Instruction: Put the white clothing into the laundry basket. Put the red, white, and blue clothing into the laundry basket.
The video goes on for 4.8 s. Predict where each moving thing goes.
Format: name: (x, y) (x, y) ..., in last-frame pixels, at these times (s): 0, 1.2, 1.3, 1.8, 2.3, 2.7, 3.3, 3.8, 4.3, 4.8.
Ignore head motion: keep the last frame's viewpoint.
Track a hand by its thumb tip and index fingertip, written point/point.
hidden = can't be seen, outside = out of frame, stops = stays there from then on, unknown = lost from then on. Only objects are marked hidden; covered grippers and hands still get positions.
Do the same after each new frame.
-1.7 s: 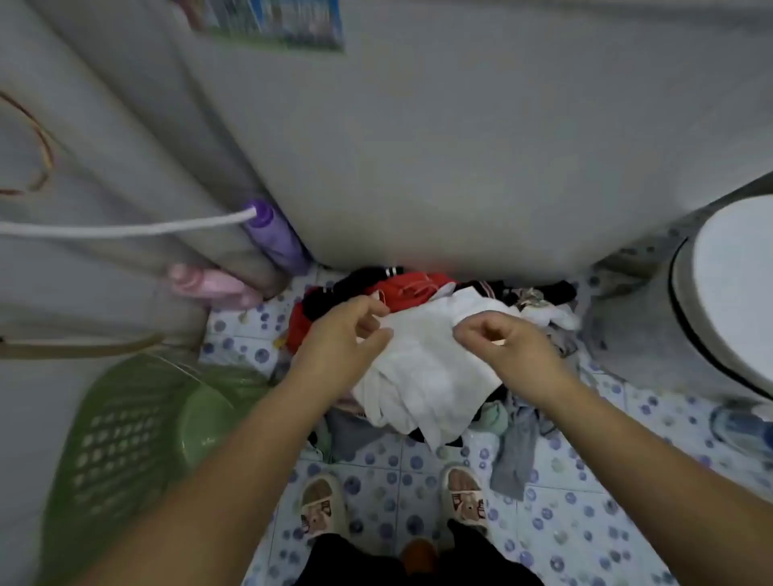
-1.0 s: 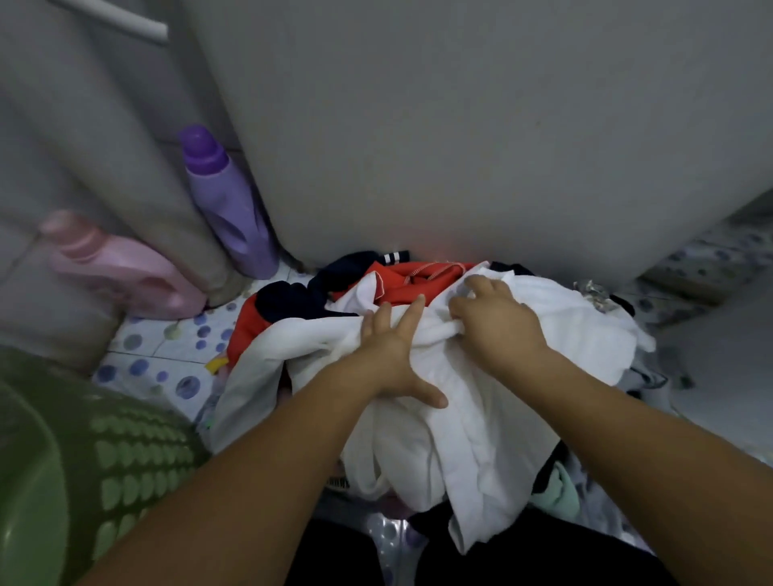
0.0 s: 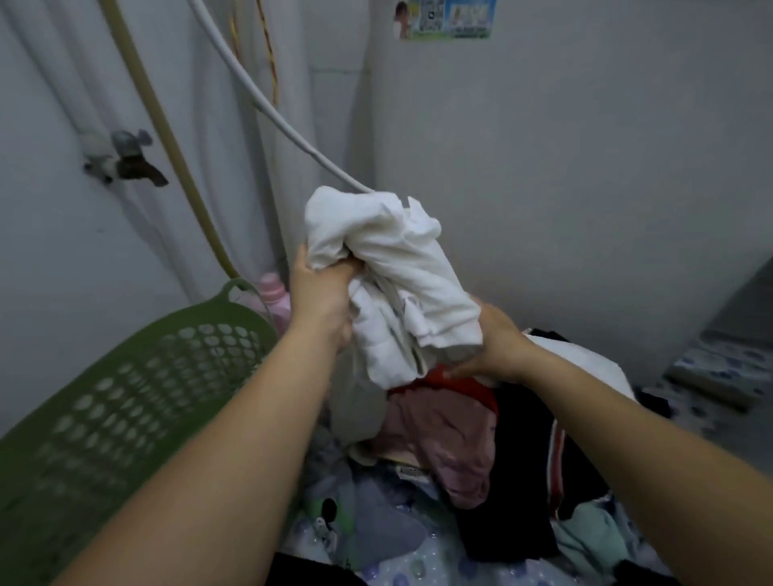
white garment: (389, 284) (180, 476) stops
red, white and navy jacket: (457, 384) (457, 384) (457, 384) (457, 384) (457, 384) (457, 384) (422, 359) (431, 362) (394, 331) (354, 329)
pink garment with yellow stripes: (441, 437) (441, 437) (441, 437) (441, 437) (439, 458) (428, 455) (426, 453) (434, 438) (420, 430) (420, 430)
left hand: (369, 256)/(353, 240) (214, 396)/(190, 373) (260, 388)/(247, 366) (424, 414)/(425, 391) (456, 444)/(416, 367) (412, 407)/(405, 411) (411, 399)/(415, 387) (412, 401)/(419, 390) (418, 332)/(384, 304) (329, 276)/(326, 263)
right hand: (426, 378)/(446, 301) (346, 369)/(345, 358) (369, 375)/(368, 363) (454, 433)/(475, 387) (430, 380)/(436, 389) (458, 379)/(461, 380) (451, 322)/(447, 331) (485, 383)/(476, 384) (409, 279)/(411, 277) (383, 373)/(426, 298)

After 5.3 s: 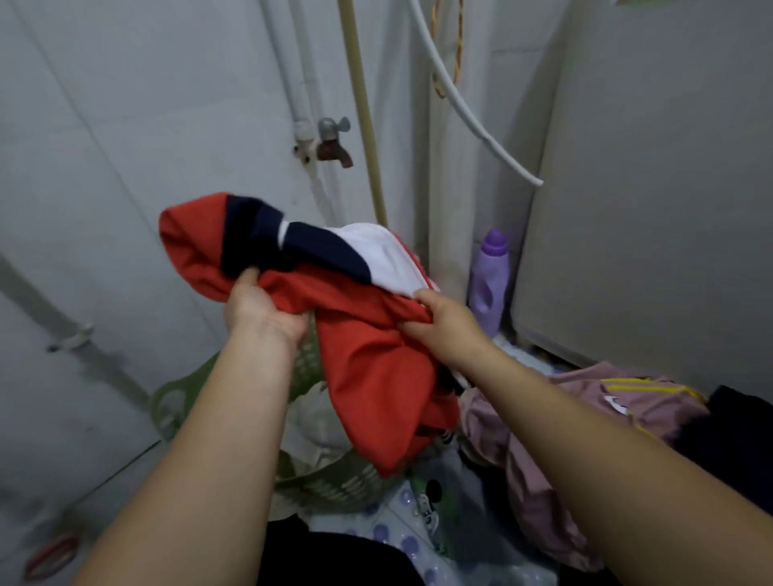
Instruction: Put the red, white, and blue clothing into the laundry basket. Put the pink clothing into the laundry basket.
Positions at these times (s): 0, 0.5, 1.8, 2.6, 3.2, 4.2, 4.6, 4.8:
red, white and navy jacket: (344, 308) (387, 376) (313, 395) (324, 385) (336, 395) stops
pink garment with yellow stripes: (574, 435) (574, 435) (574, 435) (574, 435) (574, 435) (559, 407) (520, 333) (498, 295)
left hand: (265, 262)/(284, 251) (376, 358)/(348, 331) (264, 367)/(265, 337) (388, 397)/(374, 340) (307, 383)/(277, 383) (559, 394)/(526, 345) (494, 282)/(481, 265) (475, 238)/(461, 225)
right hand: (397, 326)/(400, 314) (428, 396)/(443, 331) (338, 348)/(359, 338) (423, 351)/(419, 339) (420, 350)/(409, 334) (540, 332)/(553, 336) (555, 437)/(593, 333) (550, 381)/(624, 297)

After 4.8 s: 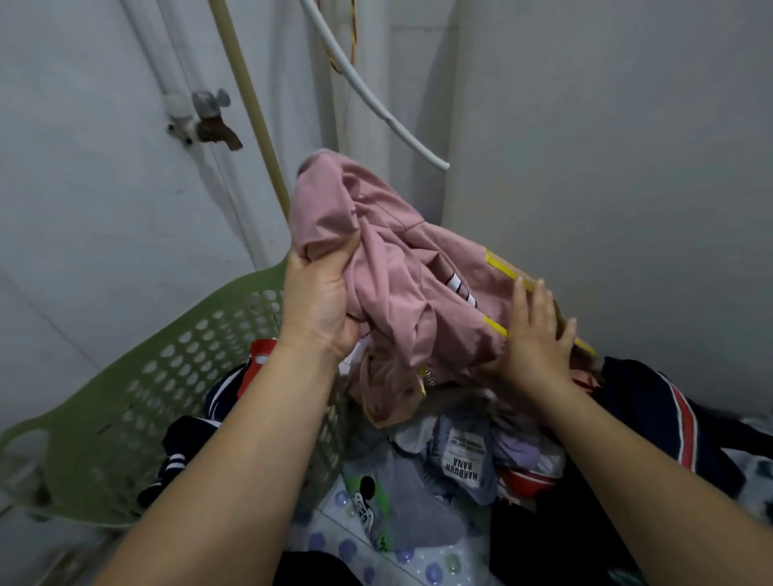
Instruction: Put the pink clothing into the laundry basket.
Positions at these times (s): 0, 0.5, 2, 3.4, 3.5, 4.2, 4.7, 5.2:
pink garment with yellow stripes: (405, 284) (252, 267) (249, 384) (227, 390) (217, 382) (203, 388) (204, 393) (249, 401)
dark blue trousers with red side stripes: (658, 429) (658, 429) (658, 429) (658, 429) (658, 429) (658, 429) (658, 429) (637, 460)
left hand: (370, 224)/(357, 211) (92, 280)/(121, 261) (274, 385)/(266, 387) (244, 440)/(249, 416) (254, 402)/(261, 382) (300, 361)/(305, 352) (301, 350)/(281, 312) (523, 424)/(523, 382)
right hand: (466, 364)/(526, 275) (344, 246)/(340, 259) (313, 352)/(324, 338) (287, 419)/(288, 410) (283, 391)/(284, 388) (313, 316)/(307, 310) (381, 335)/(375, 332) (619, 447)/(669, 422)

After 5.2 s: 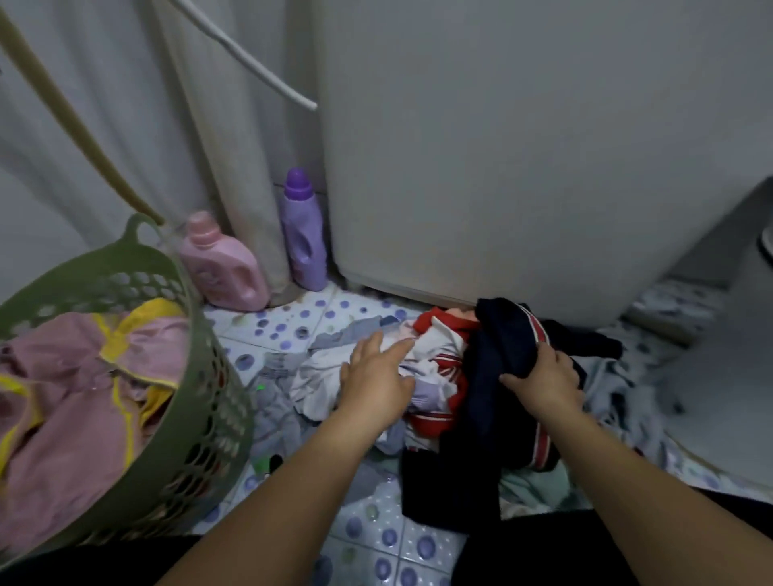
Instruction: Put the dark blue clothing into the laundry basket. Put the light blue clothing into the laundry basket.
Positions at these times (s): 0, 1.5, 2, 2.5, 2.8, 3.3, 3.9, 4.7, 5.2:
dark blue trousers with red side stripes: (507, 387) (356, 362) (330, 379) (314, 375) (286, 349) outside (46, 434) (94, 476) (94, 476)
light blue garment with white printed patch: (393, 435) (393, 435) (393, 435) (393, 435) (393, 435) (393, 435) (393, 435) (393, 435) (355, 391)
left hand: (412, 373)/(411, 332) (272, 303)/(246, 274) (252, 319)/(228, 286) (237, 333)/(217, 301) (221, 332)/(203, 306) outside outside (333, 373)/(329, 348) (338, 402)/(328, 377)
right hand: (500, 375)/(539, 345) (392, 429)/(414, 348) (413, 373)/(413, 365) (397, 378)/(400, 360) (381, 325)/(375, 322) (29, 134)/outside (196, 327)/(197, 321) (394, 399)/(393, 403) (358, 376)/(364, 381)

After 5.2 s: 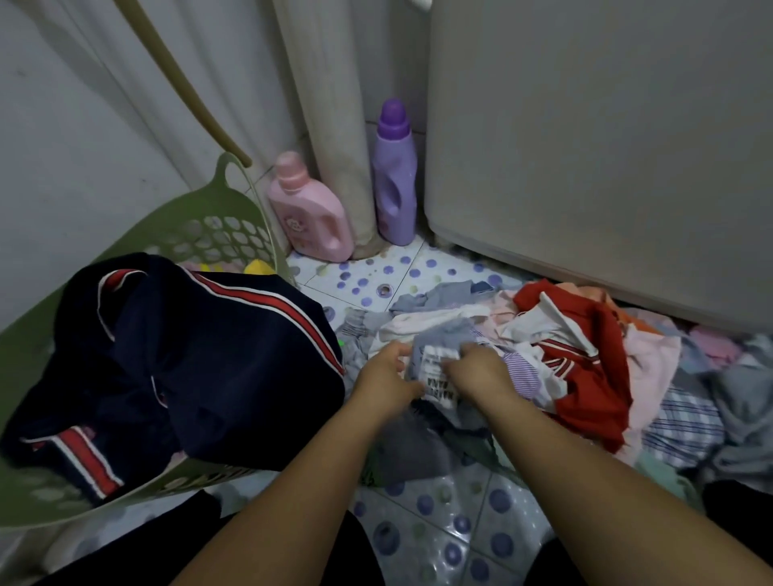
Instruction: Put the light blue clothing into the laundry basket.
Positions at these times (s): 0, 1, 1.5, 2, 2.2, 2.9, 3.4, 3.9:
dark blue trousers with red side stripes: (181, 369) (181, 369) (181, 369) (181, 369) (181, 369) (181, 369) (178, 353) (216, 408)
light blue garment with white printed patch: (441, 369) (382, 247) (204, 263) outside (61, 399) (140, 342) (68, 330) (105, 344)
left hand: (425, 385)/(415, 353) (315, 231)/(334, 205) unknown
right hand: (448, 355)/(453, 359) (451, 323)/(488, 252) unknown

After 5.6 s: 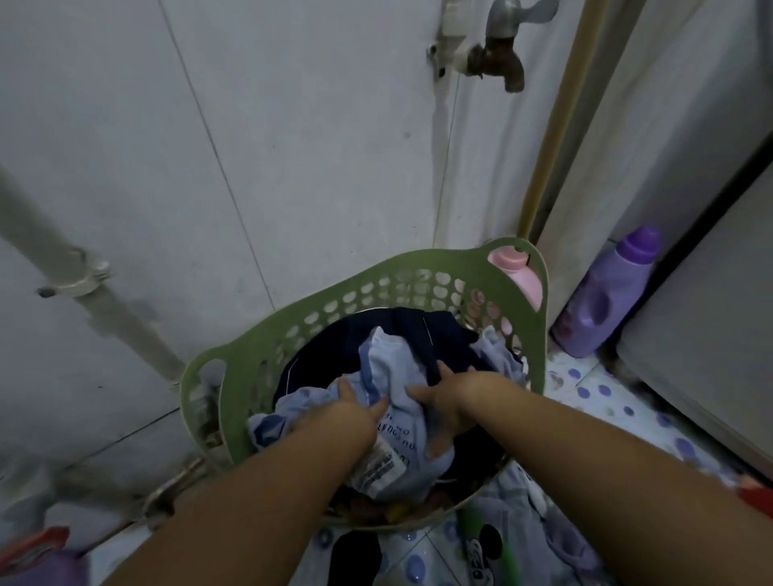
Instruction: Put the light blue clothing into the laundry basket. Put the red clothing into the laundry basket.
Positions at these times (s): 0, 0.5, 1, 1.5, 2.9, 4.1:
light blue garment with white printed patch: (386, 411) (391, 414) (397, 417) (368, 383) stops
red garment with white lettering: (756, 498) (756, 498) (756, 498) (756, 498) (718, 549) (658, 496)

